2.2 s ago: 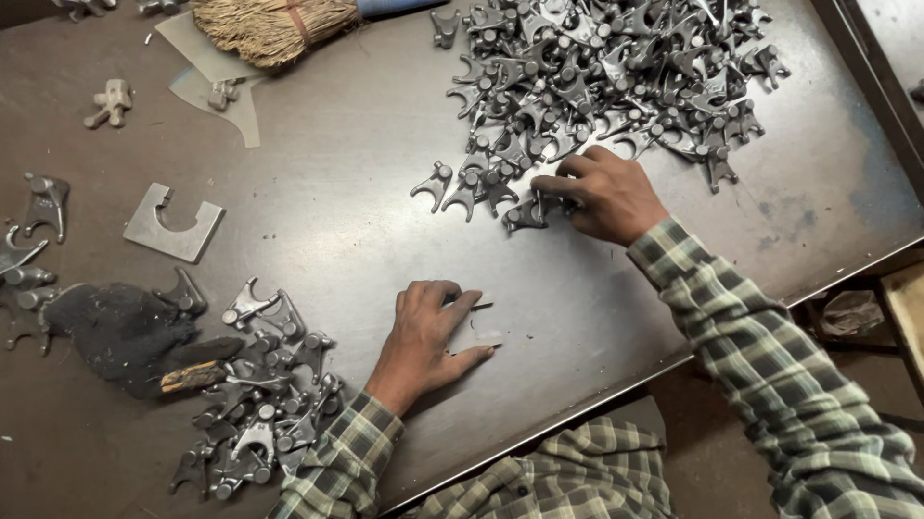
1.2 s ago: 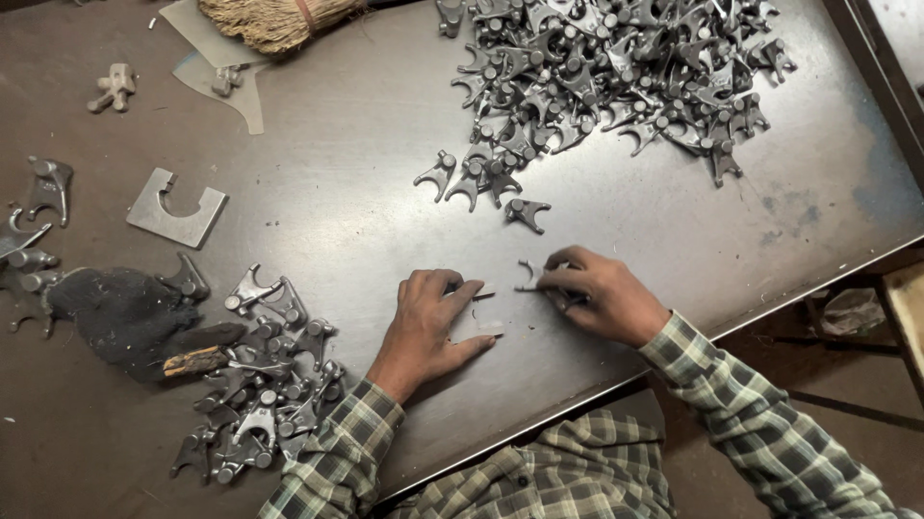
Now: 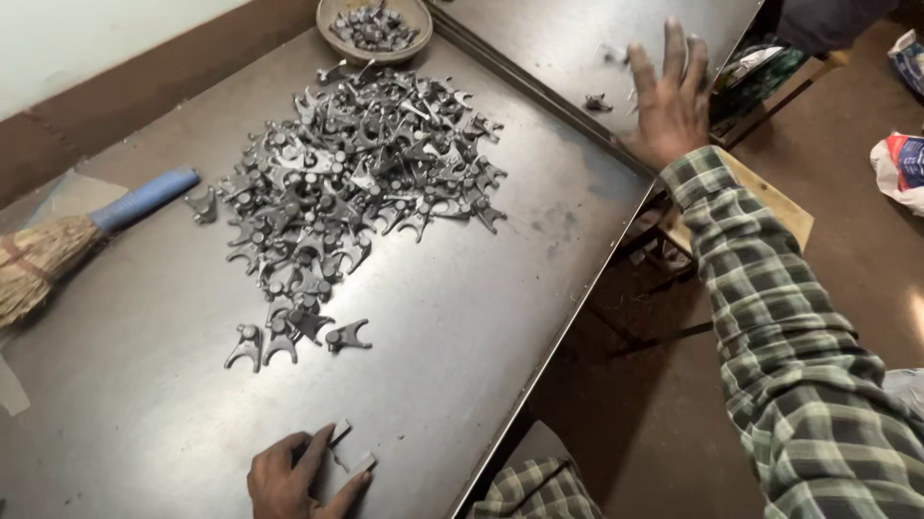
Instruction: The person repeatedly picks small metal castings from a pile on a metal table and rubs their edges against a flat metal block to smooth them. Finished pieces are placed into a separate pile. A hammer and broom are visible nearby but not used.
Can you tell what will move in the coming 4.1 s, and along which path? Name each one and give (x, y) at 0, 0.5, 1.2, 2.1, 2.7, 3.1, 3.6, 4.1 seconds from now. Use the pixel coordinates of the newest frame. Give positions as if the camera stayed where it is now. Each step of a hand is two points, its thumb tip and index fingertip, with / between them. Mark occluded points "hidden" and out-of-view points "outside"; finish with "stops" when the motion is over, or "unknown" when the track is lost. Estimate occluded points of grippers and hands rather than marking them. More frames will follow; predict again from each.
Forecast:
slotted flat metal block: (339, 458) (334, 480) (345, 474) (347, 469) stops
forked metal casting: (346, 337) (346, 337) (404, 323) (415, 321) stops
forked metal casting: hidden hidden hidden (384, 409) (383, 434) (371, 439) (372, 442) hidden
right hand: (606, 141)/(623, 48) (354, 333)/(344, 284) (306, 369)/(292, 341) (394, 421)/(377, 395) (391, 441)/(378, 421) (377, 447)/(364, 428) (378, 434)/(375, 417) (385, 363)/(379, 337)

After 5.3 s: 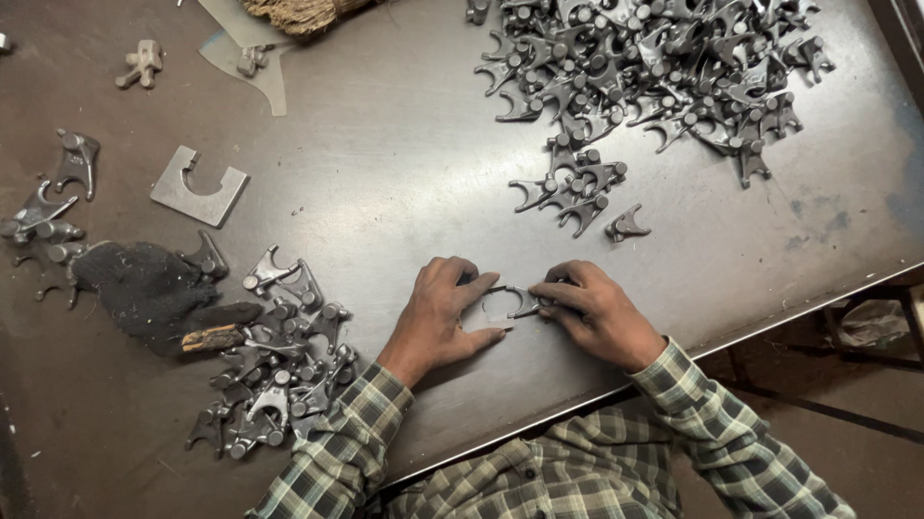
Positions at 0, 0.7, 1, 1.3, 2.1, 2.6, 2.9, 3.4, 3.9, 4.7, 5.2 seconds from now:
forked metal casting: (627, 226) (627, 226) (627, 226) (627, 226) (627, 226) (627, 226) (627, 226) (627, 226) (627, 226) (569, 289) (536, 301)
forked metal casting: (531, 301) (544, 295) (557, 283) (545, 297) (552, 297) hidden hidden hidden hidden hidden hidden
forked metal casting: (536, 192) (536, 192) (536, 192) (536, 192) (536, 192) (536, 192) (536, 265) (522, 302) (689, 255) hidden hidden
right hand: (549, 314)/(534, 287) (562, 303)/(553, 277) (553, 315)/(561, 285) (549, 312)/(547, 278) (559, 300)/(552, 275) (540, 209)/(543, 181) (549, 278)/(539, 244) (534, 313)/(525, 286) (632, 258)/(644, 243) (570, 298)/(568, 272) (540, 310)/(533, 285)

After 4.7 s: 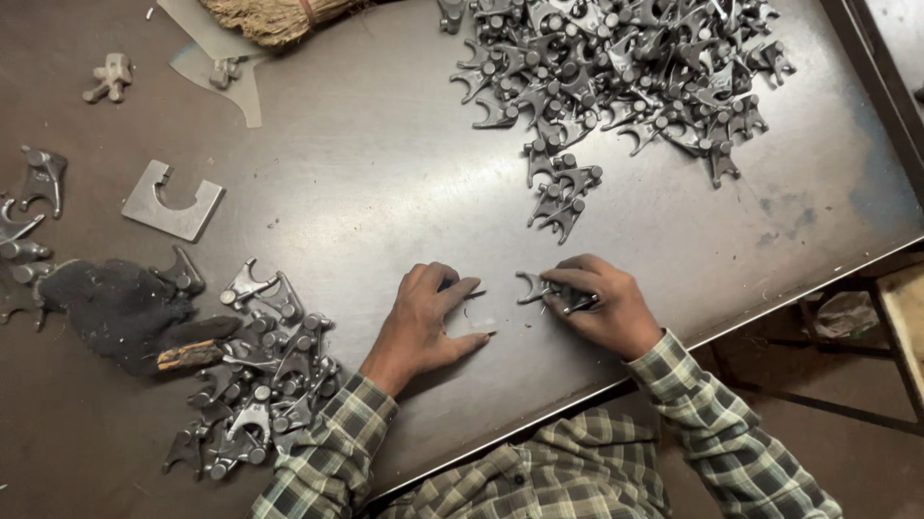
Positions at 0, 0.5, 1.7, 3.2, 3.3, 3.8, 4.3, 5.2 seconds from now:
forked metal casting: (549, 291) (517, 305) (515, 303) hidden hidden hidden hidden hidden
forked metal casting: (559, 218) (559, 218) (559, 218) (593, 229) (579, 237) (519, 303) (515, 324) (605, 278)
right hand: (550, 300)/(547, 275) (521, 313)/(513, 289) (525, 310)/(518, 289) (587, 228)/(573, 198) (579, 241)/(576, 218) (515, 313)/(517, 288) (520, 327)/(513, 302) (577, 284)/(587, 276)

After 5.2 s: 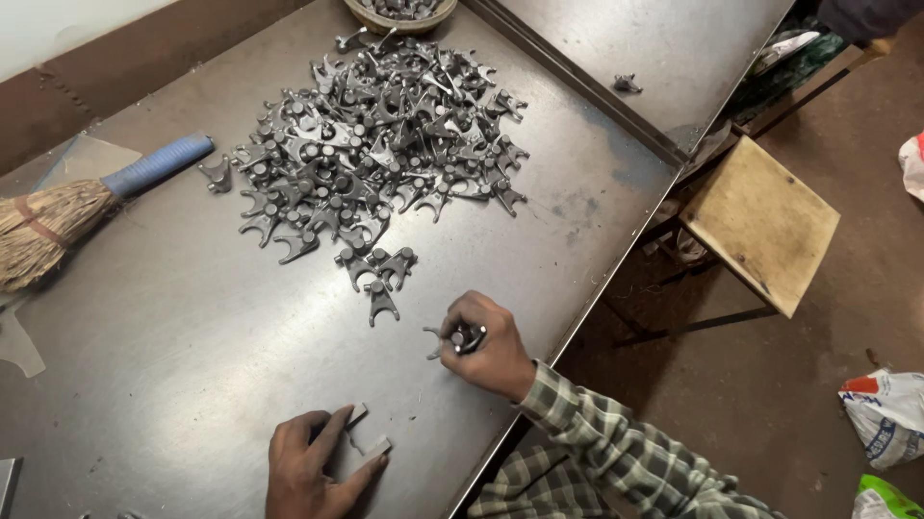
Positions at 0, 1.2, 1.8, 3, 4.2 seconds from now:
forked metal casting: (381, 301) (388, 307) (412, 377) (405, 388) outside
forked metal casting: (399, 265) (399, 265) (399, 265) (399, 265) (408, 373)
left hand: (381, 463)/(348, 409) (381, 458)/(346, 406) (382, 449)/(347, 398) (386, 445)/(351, 389) (386, 441)/(348, 385)
right hand: (438, 354)/(443, 344) (412, 314)/(373, 300) (414, 392)/(400, 365) (397, 398)/(392, 379) (417, 379)/(399, 361)

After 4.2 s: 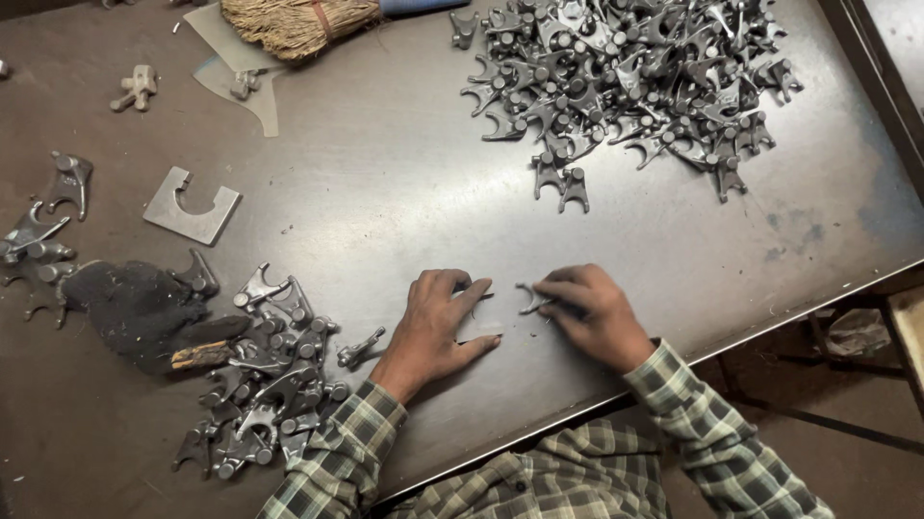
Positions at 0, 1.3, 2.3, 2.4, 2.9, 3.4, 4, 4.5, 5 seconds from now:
slotted flat metal block: (475, 317) (472, 318) (473, 315) (474, 315) (473, 318) (475, 316) (473, 316) (457, 322) (465, 331)
forked metal casting: (573, 189) (586, 202) (509, 307) (516, 304) hidden hidden hidden hidden hidden
forked metal casting: (546, 174) (546, 174) (546, 174) (546, 174) (549, 175) (555, 278) (508, 306) outside hidden
left hand: (494, 346)/(484, 283) (494, 345)/(483, 283) (493, 345)/(484, 282) (494, 345)/(485, 281) (494, 345)/(485, 284) (495, 345)/(485, 284) (491, 341)/(482, 282) (475, 345)/(463, 289) (484, 352)/(475, 292)
right hand: (546, 310)/(540, 286) (601, 206)/(578, 189) (513, 321)/(505, 290) (522, 316)/(515, 287) (563, 181)/(543, 172) (554, 292)/(555, 263) (513, 323)/(497, 287) (892, 173)/outside (575, 91)/(596, 38)

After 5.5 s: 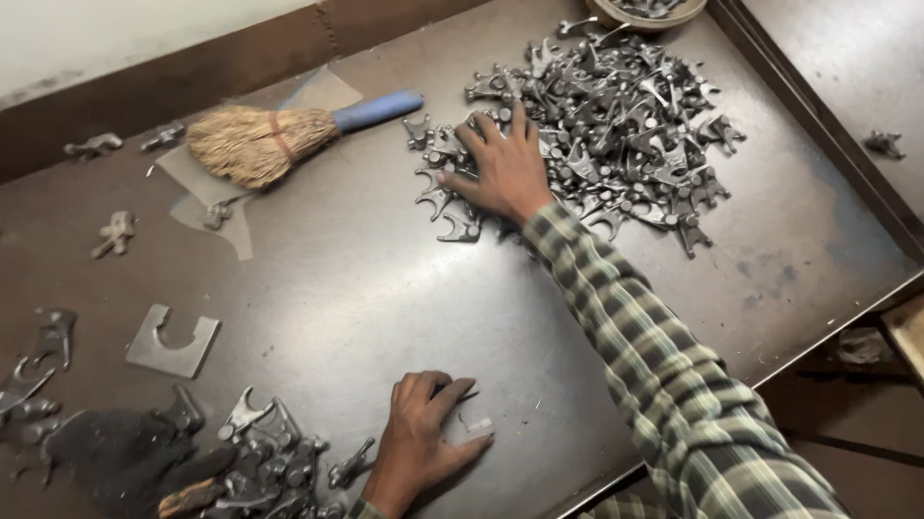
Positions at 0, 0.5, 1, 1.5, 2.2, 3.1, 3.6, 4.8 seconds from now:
forked metal casting: hidden hidden hidden hidden (555, 310) (522, 398) (509, 395) (500, 401)
dark work glove: (115, 458) (115, 458) (76, 477) (84, 478) stops
wooden-handled hammer: (189, 497) (189, 497) outside stops
small heap of metal castings: (267, 469) outside outside outside stops
bunch of metal castings: (484, 166) (488, 221) (495, 238) (503, 244) (515, 276) stops
left hand: (485, 441)/(468, 384) (384, 413)/(342, 375) (267, 485)/(206, 460) (244, 419)/(213, 395) (453, 458)/(410, 385) (474, 448)/(450, 387) (477, 450)/(452, 388) (480, 448)/(463, 383)
right hand: (432, 170)/(459, 116) (463, 256)/(463, 223) (472, 274)/(477, 247) (470, 270)/(475, 246) (544, 313)/(540, 289) (513, 405)/(524, 391) (515, 410)/(510, 387) (514, 409)/(506, 386)

